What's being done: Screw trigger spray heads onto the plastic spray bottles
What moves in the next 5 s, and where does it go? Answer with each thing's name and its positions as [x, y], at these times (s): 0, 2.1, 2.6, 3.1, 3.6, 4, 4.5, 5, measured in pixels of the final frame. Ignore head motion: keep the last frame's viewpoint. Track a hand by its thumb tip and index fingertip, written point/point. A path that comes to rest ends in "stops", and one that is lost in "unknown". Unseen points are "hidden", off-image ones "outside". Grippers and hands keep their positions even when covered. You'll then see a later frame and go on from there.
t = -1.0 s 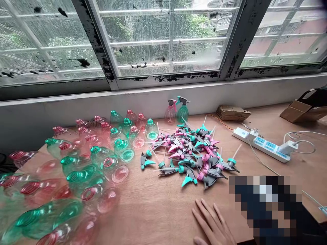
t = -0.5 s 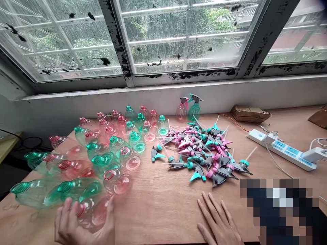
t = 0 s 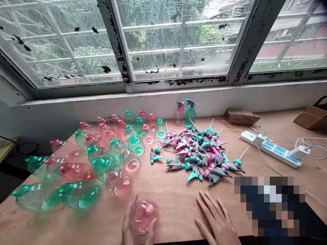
translucent pink plastic bottle: [144, 217] [168, 202] [170, 194] [175, 205] [177, 204] [173, 193] stops
pink and gray trigger spray head: hidden hidden [218, 207] [212, 212] [206, 218] [201, 208] stops
left hand: [149, 218]/[128, 204] [175, 215]/[161, 188] [172, 211]/[158, 185] [169, 215]/[158, 185] [170, 220]/[157, 182] [168, 209]/[156, 179] [171, 215]/[158, 181] [170, 215]/[158, 182]

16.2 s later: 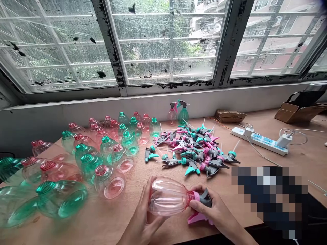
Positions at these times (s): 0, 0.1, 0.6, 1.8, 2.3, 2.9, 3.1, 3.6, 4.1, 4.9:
left hand: [164, 210]/[152, 177] [163, 208]/[151, 177] [165, 210]/[151, 177] [168, 216]/[151, 177] [166, 212]/[151, 177] [166, 214]/[152, 178] [167, 217]/[150, 177] [165, 211]/[150, 177] [166, 212]/[151, 177] [165, 209]/[150, 176]

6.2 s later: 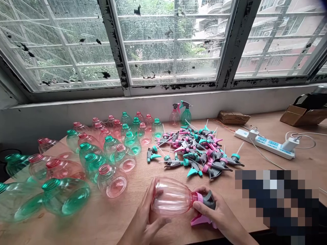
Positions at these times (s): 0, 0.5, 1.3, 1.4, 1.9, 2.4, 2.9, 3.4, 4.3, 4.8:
left hand: [168, 213]/[156, 179] [169, 221]/[154, 181] [168, 217]/[154, 178] [168, 215]/[153, 177] [169, 220]/[154, 179] stops

